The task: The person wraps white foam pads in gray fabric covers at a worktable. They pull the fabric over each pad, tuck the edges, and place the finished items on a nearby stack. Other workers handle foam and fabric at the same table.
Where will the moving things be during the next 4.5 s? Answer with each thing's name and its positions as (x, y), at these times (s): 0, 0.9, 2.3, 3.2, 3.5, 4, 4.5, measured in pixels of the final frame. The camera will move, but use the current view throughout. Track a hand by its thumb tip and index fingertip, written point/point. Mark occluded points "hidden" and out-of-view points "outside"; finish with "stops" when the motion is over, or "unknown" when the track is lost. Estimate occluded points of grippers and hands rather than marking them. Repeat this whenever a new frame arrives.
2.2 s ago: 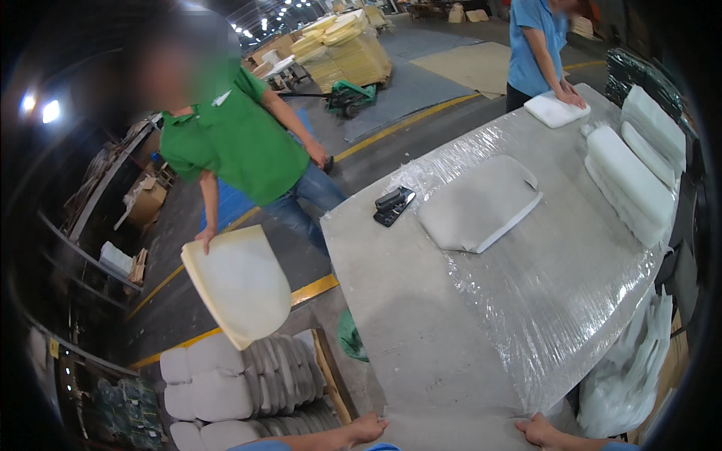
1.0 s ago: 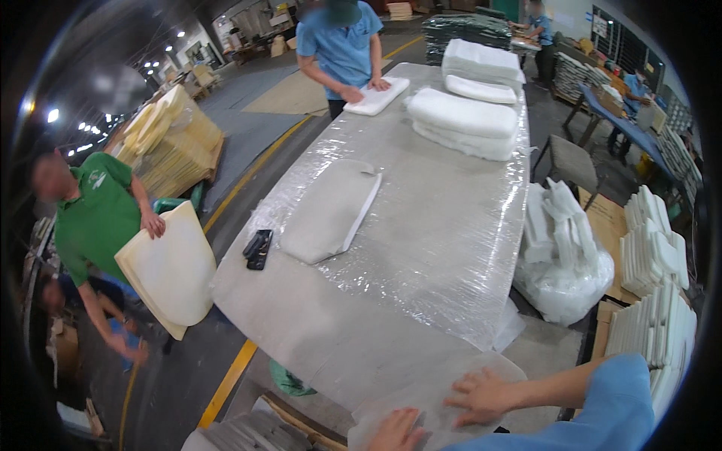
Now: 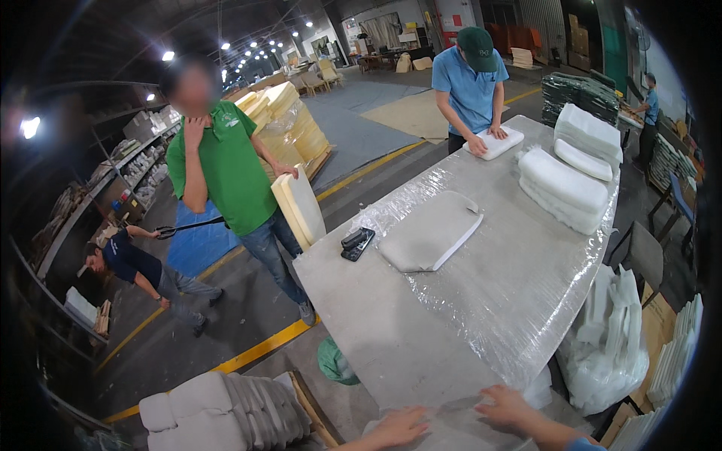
foam cushion in gray fabric cover: (451, 431) (451, 426) (478, 385) (473, 390) (475, 386) stops
left hand: (428, 426)/(426, 411) (394, 428)/(386, 434) (441, 448)/(430, 405) (451, 423)/(448, 390) (453, 419)/(453, 384) stops
right hand: (479, 411)/(488, 393) (502, 412)/(529, 419) (546, 309)/(524, 301) (526, 327)/(524, 325) (526, 322)/(526, 317) (524, 321)/(522, 319) (519, 328)/(528, 322)

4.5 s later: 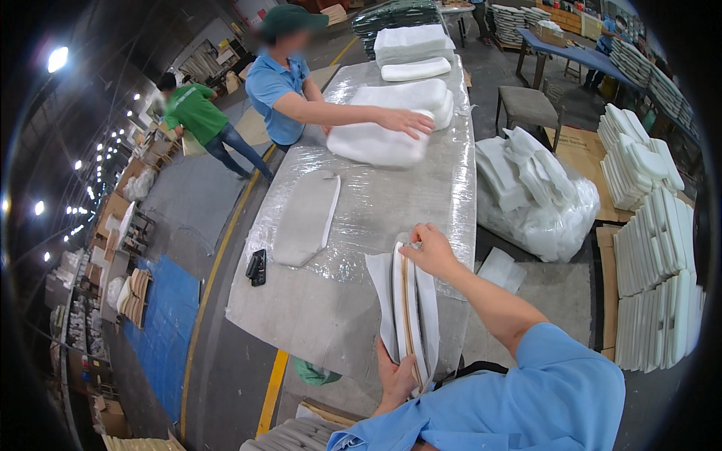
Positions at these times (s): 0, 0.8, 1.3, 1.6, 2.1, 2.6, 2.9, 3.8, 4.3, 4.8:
foam cushion in gray fabric cover: (405, 316) (413, 311) (414, 317) (413, 316) (410, 314) (408, 311) (407, 310) (416, 307) (360, 284) (379, 299)
left hand: (411, 356)/(387, 330) (415, 340)/(394, 314) (407, 266)/(399, 246) (401, 262)/(397, 247) (392, 249)/(391, 240) (389, 243)/(391, 238) (388, 243)/(391, 233) (402, 241)/(396, 236) (376, 288)/(341, 235) (390, 334)/(349, 289)
right hand: (408, 248)/(413, 239) (409, 232)/(409, 235) (403, 235)/(405, 234) (401, 242)/(401, 240) (402, 239)/(403, 235) (398, 239)/(400, 240) (403, 247)/(408, 244) (412, 213)/(405, 230) (348, 235)/(345, 227) (345, 253)/(347, 227)

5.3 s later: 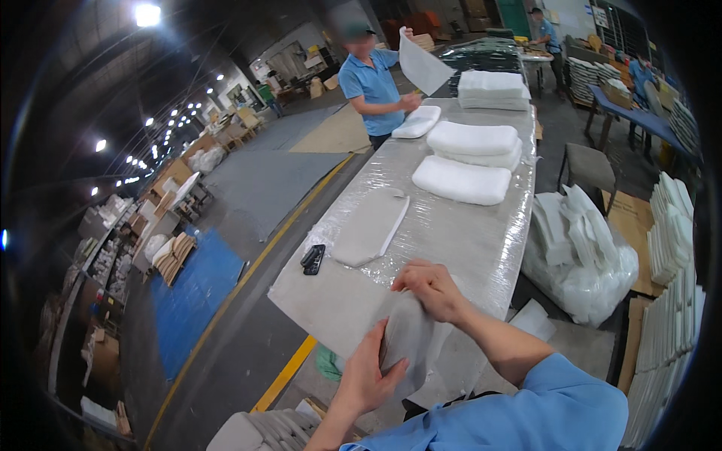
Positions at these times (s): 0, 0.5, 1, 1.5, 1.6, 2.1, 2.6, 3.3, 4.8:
foam cushion in gray fabric cover: (406, 336) (440, 333) (420, 351) (387, 356) (379, 362) (432, 328) (445, 329) (453, 328) (450, 336)
left hand: (403, 359)/(382, 319) (422, 370)/(407, 330) (407, 396)/(372, 354) (347, 393)/(323, 382) (337, 395)/(318, 388) (394, 392)/(400, 386) (431, 345)/(435, 347) (444, 252)/(443, 250) (435, 263)/(436, 270)
right hand: (405, 280)/(401, 291) (470, 280)/(460, 293) (473, 287)/(463, 301) (453, 291)/(443, 301) (439, 291)/(433, 298) (450, 242)/(433, 240) (442, 261)/(434, 253) (453, 255)/(451, 248) (444, 263)/(443, 261)

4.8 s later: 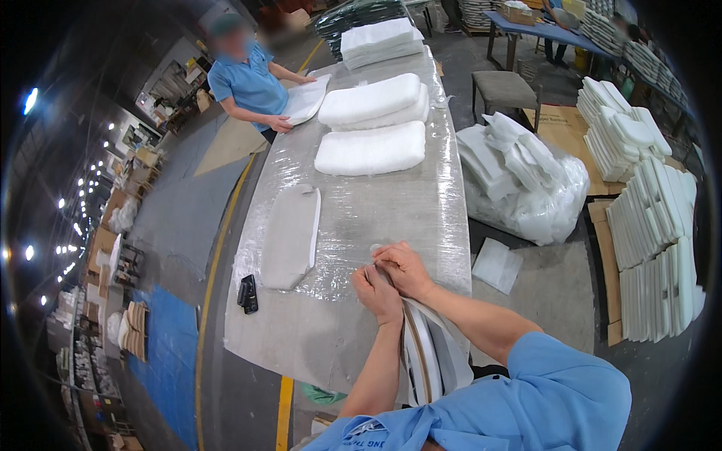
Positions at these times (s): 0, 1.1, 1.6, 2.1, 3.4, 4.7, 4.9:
foam cushion in gray fabric cover: (420, 338) (402, 347) (438, 366) (444, 362) (393, 415) outside outside
left hand: (369, 264)/(374, 270) (319, 399)/(334, 391) (386, 394)/(373, 390) (393, 345)/(387, 350) outside/(379, 446) outside outside
right hand: (380, 260)/(378, 259) (457, 259)/(445, 269) (459, 306)/(465, 305) (439, 310)/(442, 304) (399, 348)/(388, 333) outside outside

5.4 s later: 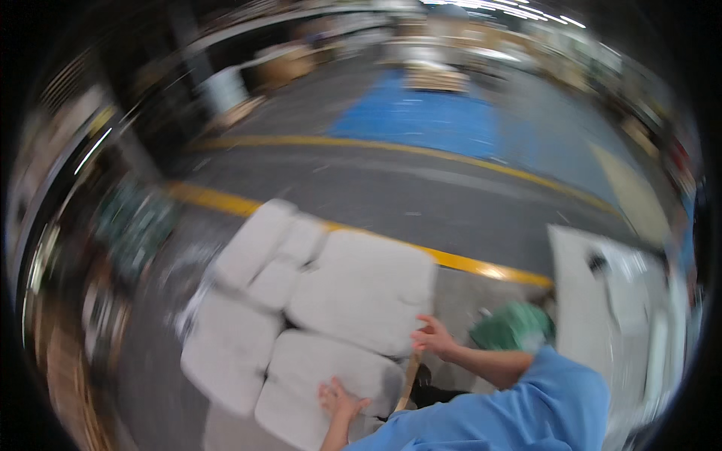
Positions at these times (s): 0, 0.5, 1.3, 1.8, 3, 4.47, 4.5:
white foam pad: (658, 355) (658, 355) (658, 355) (658, 355) hidden (577, 419) (593, 414)
left hand: (373, 400)/(327, 376) (379, 387)/(350, 362) (545, 415)/(555, 389) (552, 407)/(556, 387) (559, 403)/(560, 385) (583, 387)/(597, 367) (590, 398)/(606, 380)
right hand: (410, 333)/(414, 317) (502, 400)/(504, 390) (673, 243)/(646, 211) (661, 353)/(659, 349) unknown

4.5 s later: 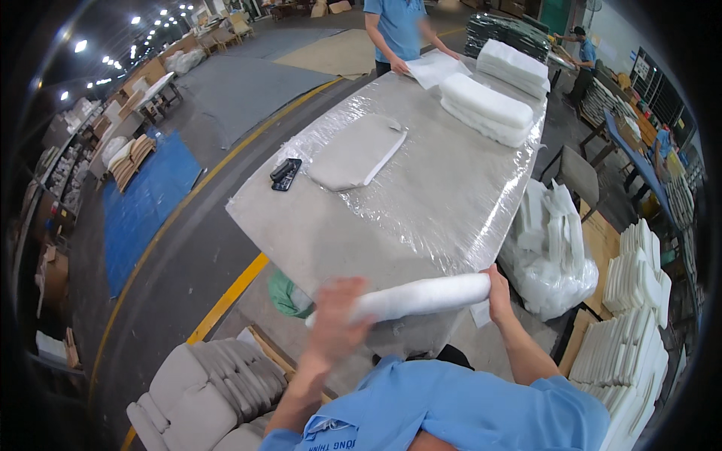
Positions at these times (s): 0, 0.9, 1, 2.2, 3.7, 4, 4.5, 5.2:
white foam pad: (404, 300) (368, 315) (371, 314) (402, 329) stops
gray fabric cover: (358, 152) (353, 147) (358, 148) (389, 240) (420, 255) (395, 269) (423, 267) (460, 260)
left hand: (359, 313)/(351, 282) (401, 325)/(409, 310) (403, 323)/(410, 309) (353, 267)/(313, 243) (358, 246)/(353, 235) (387, 250)/(388, 228) (380, 248)/(379, 228) (389, 236)/(387, 234)
right hand: (491, 263)/(476, 275) (354, 187)/(353, 184) (358, 186)/(357, 185) (429, 198)/(424, 195) (490, 220)/(488, 192) (422, 251)/(417, 232) (448, 242)/(450, 230) (513, 238)/(510, 229)

